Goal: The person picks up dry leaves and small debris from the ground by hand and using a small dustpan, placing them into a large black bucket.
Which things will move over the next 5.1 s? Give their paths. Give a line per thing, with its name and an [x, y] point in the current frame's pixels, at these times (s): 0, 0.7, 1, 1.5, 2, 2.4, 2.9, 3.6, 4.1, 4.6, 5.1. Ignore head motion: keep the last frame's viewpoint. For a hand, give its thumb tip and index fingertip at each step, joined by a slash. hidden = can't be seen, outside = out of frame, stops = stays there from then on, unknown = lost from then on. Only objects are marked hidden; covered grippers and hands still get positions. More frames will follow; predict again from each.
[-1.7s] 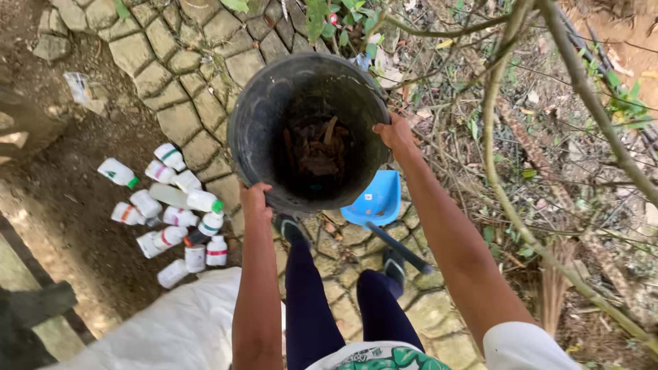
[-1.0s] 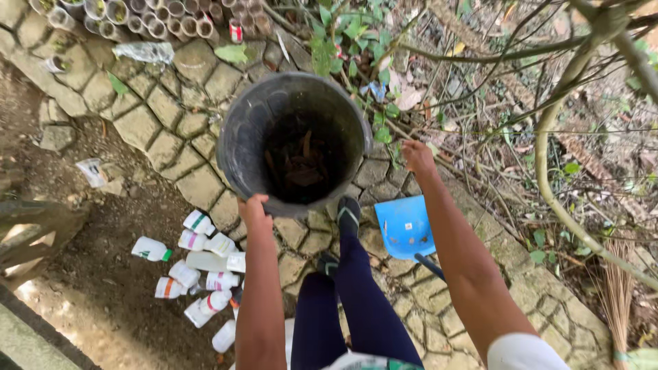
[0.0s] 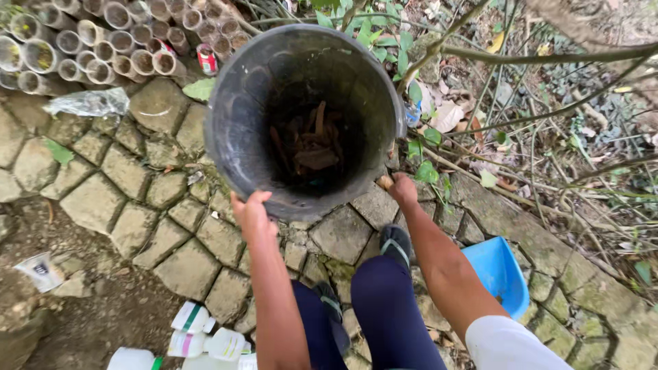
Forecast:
large black bucket: [303, 123] [300, 116] [303, 108] [307, 100] [327, 86] [343, 81] [344, 89] [350, 84] [345, 77] stops
blue plastic wrapper: [413, 115] [413, 115] [413, 115] [419, 80] [306, 93] [312, 100] stops
few tan dry leaves: [386, 182] [401, 145] [409, 128] [422, 98] [373, 114] hidden hidden hidden hidden hidden hidden
large bunch of dry leaves: hidden hidden hidden hidden hidden hidden [493, 151] [466, 104] [446, 100] [445, 84] [457, 70]
left hand: [264, 192]/[242, 180] [245, 176]/[226, 167] [248, 165]/[229, 161] [254, 156]/[235, 147] [286, 141]/[255, 130] [309, 135]/[274, 124] [318, 137]/[281, 124] [318, 131]/[283, 114] [310, 130]/[278, 117] [309, 127]/[278, 114] [305, 125]/[274, 113]
right hand: [387, 177]/[391, 176] [368, 123]/[367, 110] [383, 119]/[388, 105] [428, 89]/[426, 86] [431, 66]/[437, 42] [479, 161]/[484, 166] [481, 162]/[482, 167] [458, 109]/[460, 111] [436, 110]/[465, 100] [437, 94]/[440, 84] [405, 91]/[405, 86]

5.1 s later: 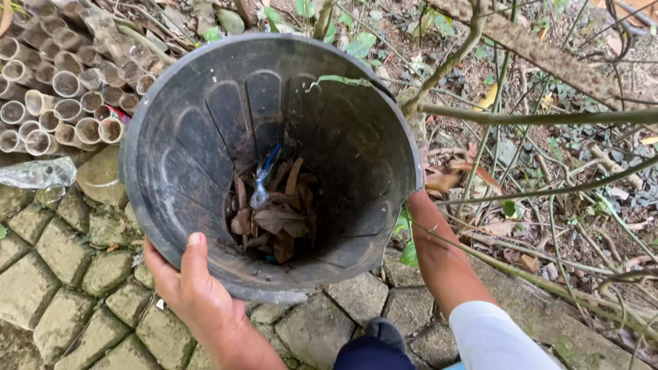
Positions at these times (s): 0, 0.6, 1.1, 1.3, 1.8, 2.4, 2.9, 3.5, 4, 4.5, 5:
large black bucket: [271, 166] [275, 177] [268, 176] [278, 178] [281, 176] [280, 185] [283, 180] [269, 166] [272, 179] stops
large bunch of dry leaves: [441, 134] [461, 91] [293, 202] stops
long orange-brown leaves: hidden hidden hidden hidden [434, 184] [436, 176] [421, 180] [376, 150] [333, 188] stops
left hand: [196, 239]/[158, 219] [204, 236]/[164, 216] [195, 240]/[160, 221] [202, 240]/[166, 220] [204, 238]/[167, 219] [206, 234]/[168, 216] [211, 228]/[168, 212] [200, 232]/[160, 214] [200, 241]/[163, 223] stops
right hand: [390, 160]/[390, 154] [449, 121]/[460, 107] [465, 114]/[457, 116] [440, 164]/[450, 155] [422, 186]/[450, 160] [434, 172]/[435, 168] [415, 174]/[414, 175] [434, 134]/[423, 111] [393, 173]/[393, 169] [443, 175]/[455, 161] [431, 181]/[429, 177]

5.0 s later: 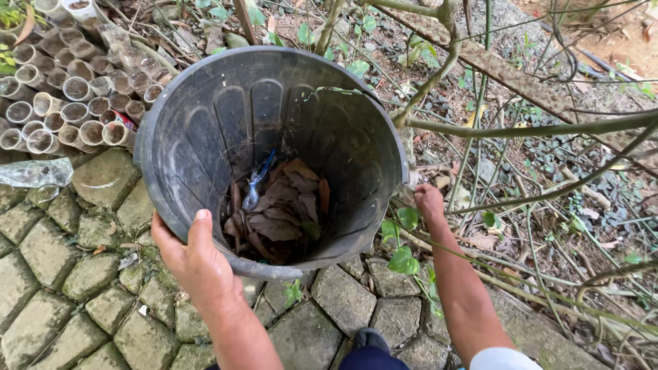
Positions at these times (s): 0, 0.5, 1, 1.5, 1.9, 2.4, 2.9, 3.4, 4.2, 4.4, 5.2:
large black bucket: [271, 162] [267, 163] [264, 158] [282, 159] [281, 161] [304, 165] [320, 167] [321, 165] [308, 166] [299, 167] [234, 181]
pale grey dry leaf: [413, 181] [336, 101] [257, 218] [257, 218] [257, 218] [257, 218] [257, 218] [257, 218] [257, 218] [257, 218] hidden
clump of brown leaf debris: hidden hidden hidden hidden hidden [483, 247] [486, 240] [486, 240] [506, 270] [498, 264] [308, 147]
left hand: [203, 217]/[166, 200] [202, 212]/[164, 197] [203, 216]/[161, 198] [221, 212]/[180, 194] [221, 214]/[179, 194] [264, 234]/[209, 203] [281, 235]/[231, 203] [285, 236]/[234, 202] [266, 235]/[212, 203] [257, 233]/[205, 201] [178, 233]/[136, 198]
right hand: [416, 191]/[414, 187] [372, 125]/[370, 110] [443, 193]/[437, 192] [421, 204]/[423, 203] [426, 195]/[425, 193] [482, 258]/[482, 256] [477, 238]/[498, 222] [474, 239]/[487, 231] [495, 263]/[499, 260] [491, 265]/[491, 262] [320, 150]/[320, 125]

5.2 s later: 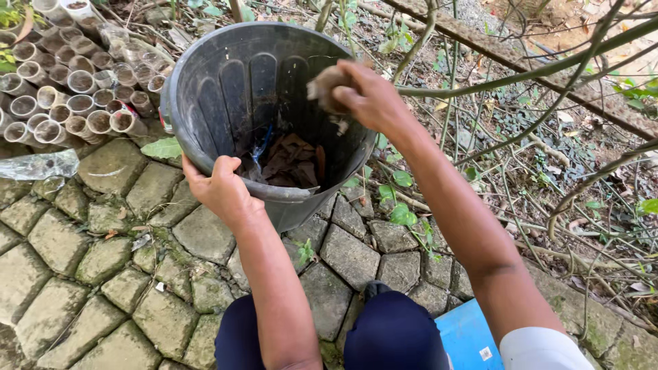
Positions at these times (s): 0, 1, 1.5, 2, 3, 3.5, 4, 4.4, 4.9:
large black bucket: [271, 118] [150, 86] [161, 75] [174, 75] [187, 74] [194, 64] [204, 63] [201, 68] [187, 73]
bunch of reddish-brown leaves: hidden hidden hidden hidden hidden [355, 141] [353, 138] [351, 142] [352, 105]
left hand: [229, 160]/[190, 135] [116, 138]/[74, 130] [136, 136]/[96, 135] [149, 130]/[107, 134] [168, 125]/[123, 124] [174, 115]/[128, 111] [185, 112]/[137, 103] [179, 118]/[130, 110] [166, 125]/[122, 121]
right hand: [340, 90]/[337, 72] [358, 92]/[357, 92] [311, 153]/[311, 150] [322, 161]/[319, 163] [310, 163]/[315, 157] [348, 134]/[350, 136] [340, 132]/[347, 128] [336, 133]/[338, 133] [349, 84]/[347, 82]

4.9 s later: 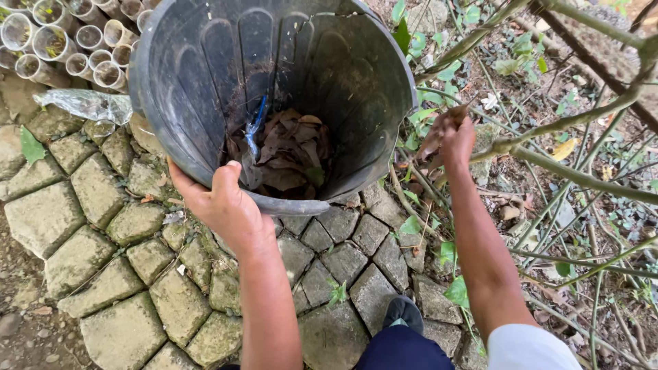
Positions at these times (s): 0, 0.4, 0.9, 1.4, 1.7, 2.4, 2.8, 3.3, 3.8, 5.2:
large black bucket: [272, 97] [279, 101] [283, 99] [282, 93] [285, 92] [284, 94] [285, 88] [292, 86] [297, 84] [274, 92]
red and white wrapper: hidden hidden hidden [411, 137] [407, 154] [520, 96] [368, 10] [263, 115] stops
bunch of reddish-brown leaves: [440, 132] [381, 56] [293, 132] [293, 132] [293, 132] [293, 132] hidden hidden hidden hidden
left hand: [230, 166]/[179, 141] [251, 168]/[195, 141] [244, 167]/[189, 141] [241, 168]/[188, 138] [248, 164]/[193, 134] [250, 165]/[192, 135] [251, 168]/[192, 134] [259, 166]/[201, 132] [267, 161]/[207, 129] [237, 166]/[181, 142]
right hand: [452, 118]/[450, 114] [430, 7]/[421, 5] [442, 126]/[433, 125] [444, 134]/[438, 134] [426, 174]/[427, 177] [476, 108]/[470, 111] [336, 104]/[339, 80] [465, 182]/[463, 182] [462, 150]/[472, 147] [449, 209]/[453, 219]

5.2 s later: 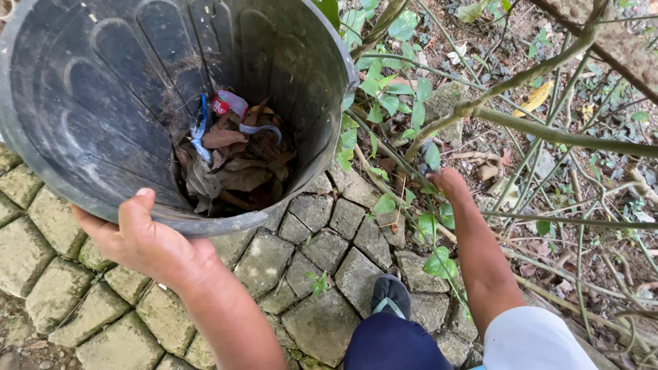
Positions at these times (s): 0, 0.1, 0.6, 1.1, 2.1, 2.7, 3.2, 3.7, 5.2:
large black bucket: [177, 103] [172, 101] [175, 103] [177, 106] [181, 99] [51, 107] outside outside [28, 75]
small handful of dry leaves: [436, 179] [434, 182] [450, 146] [428, 161] [403, 45] hidden hidden hidden hidden
handful of leaf scraps and twigs: hidden hidden hidden hidden hidden hidden hidden [306, 87] outside
left hand: [146, 199]/[78, 182] [143, 199]/[73, 182] [144, 196]/[72, 182] [145, 192]/[73, 178] [125, 165]/[53, 149] outside outside outside outside
right hand: [426, 177]/[432, 187] [427, 177]/[432, 185] [444, 148]/[449, 146] [430, 170]/[436, 172] [385, 61]/[393, 72] outside [307, 103]/[309, 106] [317, 123]/[299, 106] outside

